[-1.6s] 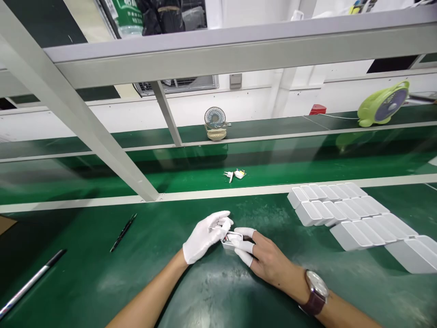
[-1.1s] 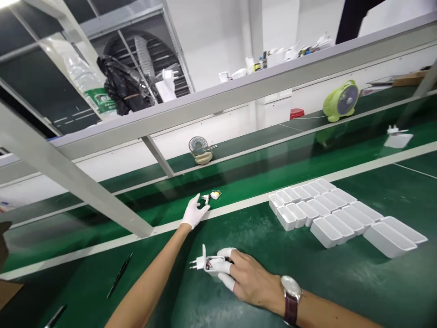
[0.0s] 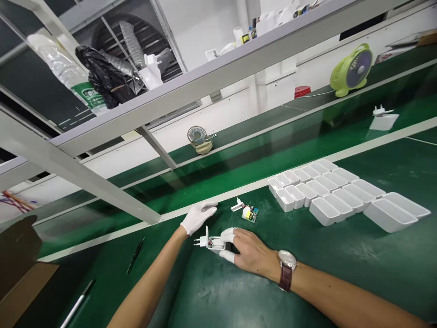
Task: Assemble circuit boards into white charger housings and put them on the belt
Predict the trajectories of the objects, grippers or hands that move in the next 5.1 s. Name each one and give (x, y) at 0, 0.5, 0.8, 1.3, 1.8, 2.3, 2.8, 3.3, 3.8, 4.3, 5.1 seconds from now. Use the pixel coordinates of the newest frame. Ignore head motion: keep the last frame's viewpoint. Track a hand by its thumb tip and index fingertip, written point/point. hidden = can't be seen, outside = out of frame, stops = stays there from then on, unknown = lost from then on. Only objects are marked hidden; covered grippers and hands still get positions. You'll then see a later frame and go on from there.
white charger housing with plug cap: (214, 243) (193, 254) (146, 259) (168, 249) (169, 242) (178, 241) (172, 247) (172, 245) (202, 233) (195, 191) (195, 183)
left hand: (217, 209)/(218, 204) (208, 223)/(211, 222) (201, 226)/(208, 226) (209, 239)/(212, 238) (203, 239)/(205, 238) (222, 257)/(206, 220) (223, 253)/(210, 225) (217, 246)/(207, 221) (215, 238)/(212, 234) (197, 191)/(195, 191) (270, 212)/(276, 202)
right hand: (223, 252)/(221, 242) (224, 256)/(213, 248) (220, 248)/(204, 242) (223, 252)/(212, 240) (223, 251)/(209, 242) (220, 233)/(219, 230) (220, 234)/(218, 235) (219, 244)/(216, 237) (214, 280)/(207, 275) (215, 290)/(216, 278) (217, 280)/(219, 273)

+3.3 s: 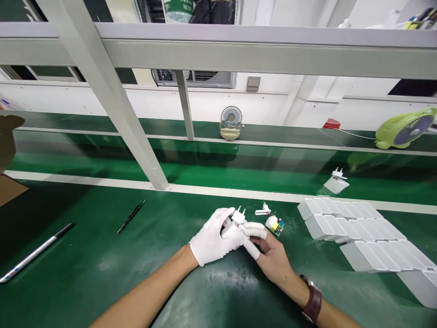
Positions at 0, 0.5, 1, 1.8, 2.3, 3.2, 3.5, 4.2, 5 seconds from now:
white charger housing with plug cap: (236, 231) (247, 226) (230, 173) (102, 164) stops
circuit board with wired plug cap: (274, 224) (274, 224) (274, 224) (274, 224) (274, 224) (270, 212) (268, 227) (257, 228) (250, 229)
white charger housing: (305, 210) (305, 210) (305, 210) (305, 210) (289, 206) (222, 215) (223, 216) (224, 217) (230, 228)
left hand: (240, 242)/(236, 211) (239, 233)/(234, 226) (222, 173)/(218, 171) (318, 232)/(328, 225) (311, 216)/(314, 219) (228, 226)/(224, 200) (230, 231)/(223, 199) (231, 232)/(223, 202) (231, 235)/(237, 214)
right hand: (246, 242)/(243, 233) (237, 281)/(228, 272) (227, 288)/(229, 276) (229, 278)/(231, 270) (234, 280)/(238, 272) (274, 215)/(276, 213) (270, 221)/(270, 207) (269, 243)/(261, 220) (265, 243)/(260, 223)

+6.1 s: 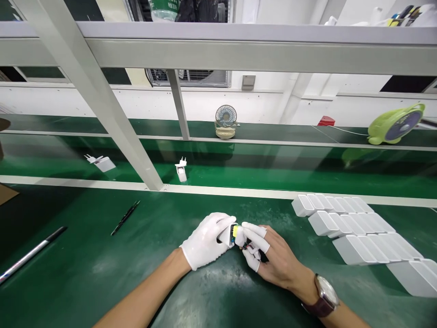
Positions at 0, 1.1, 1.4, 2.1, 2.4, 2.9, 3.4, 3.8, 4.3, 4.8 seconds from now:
circuit board with wired plug cap: (237, 235) (238, 234) (238, 234) (237, 234) (237, 234) (238, 234) (239, 233) (240, 235) (235, 233) (235, 227)
white charger housing: (227, 235) (227, 234) (227, 233) (228, 234) (227, 234) (228, 235) (229, 235) (231, 234) (233, 233) (237, 233)
left hand: (228, 237)/(237, 220) (229, 238)/(237, 221) (230, 239)/(236, 221) (231, 241)/(236, 221) (231, 242)/(236, 222) (232, 241)/(236, 223) (233, 242)/(238, 223) (235, 243)/(239, 228) (236, 239)/(237, 223) (231, 227)/(229, 213)
right hand: (253, 249)/(246, 230) (253, 249)/(246, 229) (253, 249)/(247, 228) (253, 249)/(247, 230) (253, 250)/(246, 231) (254, 249)/(247, 228) (252, 249)/(246, 227) (249, 250)/(249, 224) (252, 245)/(243, 228) (249, 248)/(239, 237)

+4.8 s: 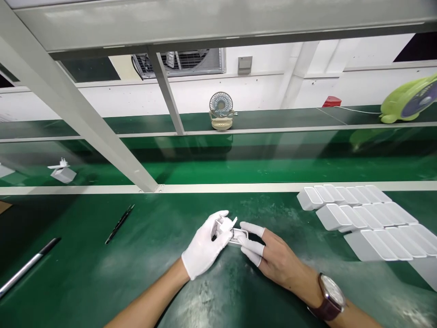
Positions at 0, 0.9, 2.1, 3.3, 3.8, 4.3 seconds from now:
circuit board with wired plug cap: (233, 232) (215, 248) (236, 237) (264, 247) (251, 243) (241, 240)
white charger housing: (237, 236) (214, 260) (240, 241) (266, 255) (250, 262) (240, 256)
left hand: (230, 231)/(228, 214) (207, 222)/(215, 208) (232, 240)/(230, 229) (240, 254)/(231, 213) (239, 246)/(237, 224) (237, 249)/(237, 221)
right hand: (250, 251)/(239, 241) (249, 245)/(238, 239) (243, 250)/(240, 234) (251, 232)/(243, 223) (248, 230)/(238, 233) (247, 234)/(238, 230)

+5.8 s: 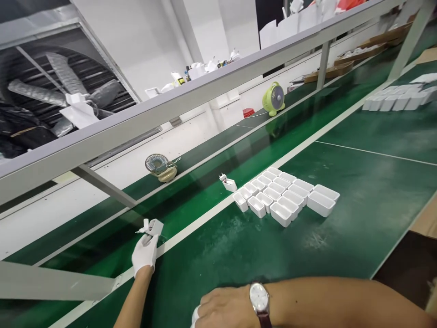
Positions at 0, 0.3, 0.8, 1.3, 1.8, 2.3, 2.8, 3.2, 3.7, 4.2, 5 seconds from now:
white charger housing: (240, 202) (240, 202) (238, 202) (203, 236) (194, 264) (181, 260) (182, 265) (182, 265) (183, 266) (185, 263) (188, 265)

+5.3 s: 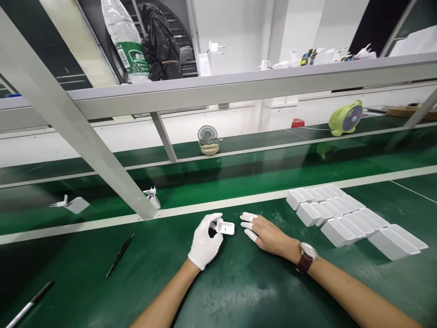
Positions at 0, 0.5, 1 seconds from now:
left hand: (217, 235)/(221, 216) (229, 231)/(218, 211) (222, 228)/(214, 207)
right hand: (248, 231)/(238, 224) (248, 240)/(239, 231) (248, 240)/(244, 237)

